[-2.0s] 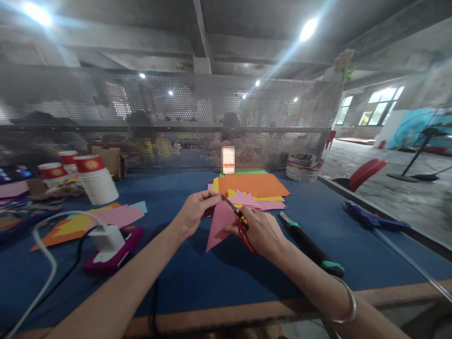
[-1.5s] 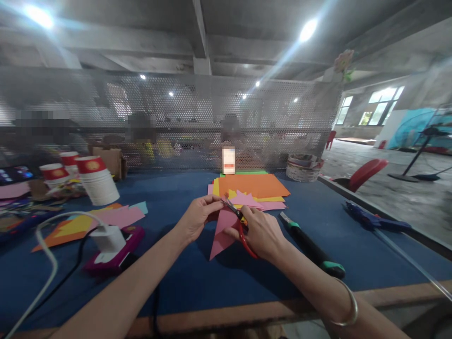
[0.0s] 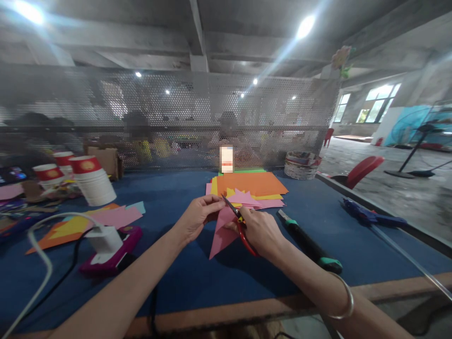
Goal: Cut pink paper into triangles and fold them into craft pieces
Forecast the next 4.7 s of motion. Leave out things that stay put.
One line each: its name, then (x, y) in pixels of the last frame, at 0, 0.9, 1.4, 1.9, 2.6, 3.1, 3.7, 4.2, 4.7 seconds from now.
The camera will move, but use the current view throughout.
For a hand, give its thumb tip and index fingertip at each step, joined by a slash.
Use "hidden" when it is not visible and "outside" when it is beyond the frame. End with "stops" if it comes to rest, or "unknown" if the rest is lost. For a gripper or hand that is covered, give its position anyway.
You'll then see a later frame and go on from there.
pink folded paper: (222, 232) (220, 232) (221, 232) (220, 233) (220, 234) (220, 234) (222, 232) (217, 223) (212, 214)
red and yellow scissors: (241, 221) (241, 222) (240, 221) (241, 222) (241, 223) (242, 223) (245, 218) (295, 199) (306, 207)
left hand: (229, 204)/(225, 204) (226, 199)/(226, 202) (229, 200)/(230, 200) (228, 202)/(228, 201) (229, 203)/(230, 204) (228, 203)/(231, 202) (229, 202)/(228, 204) (220, 195)/(218, 197) (211, 189)/(208, 190)
right hand: (229, 222)/(242, 218) (227, 222)/(242, 218) (223, 226)/(240, 217) (223, 225)/(242, 217) (227, 222)/(242, 218) (228, 221)/(242, 218) (230, 215)/(244, 216) (288, 202)/(298, 201) unknown

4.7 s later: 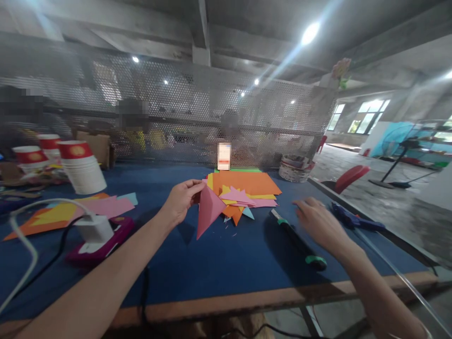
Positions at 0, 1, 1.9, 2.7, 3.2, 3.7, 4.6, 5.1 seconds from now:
pink folded paper: (208, 209) (206, 207) (205, 206) (214, 202) (215, 203) (225, 210) (220, 206) (217, 207)
red and yellow scissors: (298, 208) (317, 224) stops
left hand: (209, 185)/(206, 185) (207, 183)/(203, 184) (205, 182)/(201, 184) (205, 181)/(201, 184) (207, 182)/(202, 186) (226, 193)/(229, 189) (221, 201)/(222, 198) (221, 210)/(226, 202)

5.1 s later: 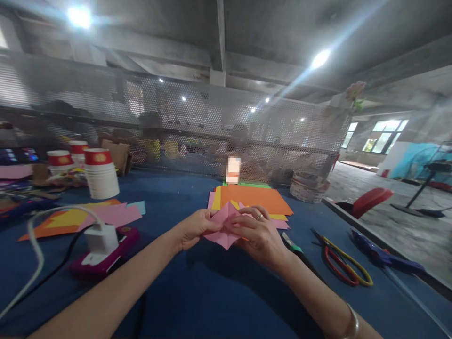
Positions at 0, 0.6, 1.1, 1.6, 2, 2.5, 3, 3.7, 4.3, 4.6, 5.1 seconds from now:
pink folded paper: (225, 227) (227, 225) (221, 230) (226, 229) (229, 230) (232, 232) (233, 233) (234, 233) (234, 233) (233, 235) (231, 254)
left hand: (229, 230)/(234, 222) (232, 209)/(239, 224) (228, 211)/(228, 218) (236, 219)/(233, 231) (241, 224)/(243, 229) (241, 221)/(236, 236) (242, 227)/(237, 239) (239, 223)/(230, 238) (237, 222)/(227, 237) (238, 225)/(227, 238) (230, 240)/(219, 255)
right hand: (233, 234)/(226, 232) (235, 222)/(240, 224) (233, 236)/(220, 239) (232, 224)/(240, 225) (234, 221)/(240, 225) (235, 218)/(235, 222) (235, 219)/(236, 223) (236, 219)/(236, 222) (236, 218)/(237, 222) (234, 220)/(236, 222) (229, 235)/(234, 233)

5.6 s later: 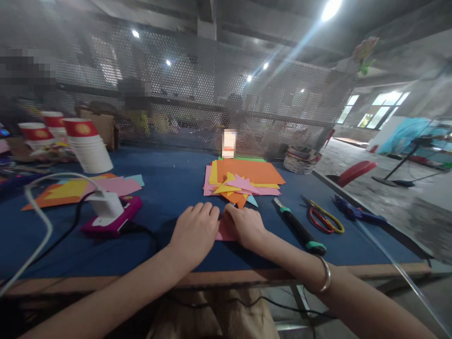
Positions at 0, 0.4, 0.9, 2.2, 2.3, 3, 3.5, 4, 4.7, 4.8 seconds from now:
left hand: (215, 220)/(215, 223) (225, 265)/(227, 236) (230, 278)/(226, 236) (213, 296)/(211, 244) (219, 288)/(211, 241) (239, 290)/(228, 237) (233, 292)/(213, 236) (256, 297)/(244, 242) (200, 252)/(203, 222) (199, 249)/(202, 221)
right hand: (224, 221)/(229, 214) (222, 221)/(228, 214) (227, 242)/(221, 232) (224, 288)/(236, 239) (211, 290)/(215, 242) (234, 284)/(243, 240) (236, 277)/(243, 240) (236, 279)/(243, 241) (236, 220)/(234, 207) (226, 219)/(227, 206)

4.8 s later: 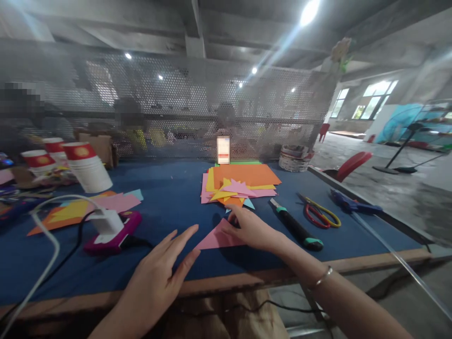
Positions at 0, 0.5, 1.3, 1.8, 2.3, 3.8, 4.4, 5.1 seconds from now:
pink folded paper: (220, 237) (215, 250) (222, 250) (225, 251) (223, 246) (222, 251) (219, 247) (219, 247)
left hand: (197, 255)/(198, 227) (196, 232)/(195, 213) (201, 249)/(220, 227) (208, 269)/(225, 245) (211, 267)/(218, 259) (212, 243)/(208, 251) (209, 239)/(207, 234) (211, 242)/(208, 252)
right hand: (222, 224)/(223, 211) (235, 232)/(221, 240) (250, 244)/(242, 250) (252, 249)/(243, 254) (245, 258)/(239, 258) (228, 244)/(229, 246) (232, 235)/(235, 242) (234, 233)/(233, 241)

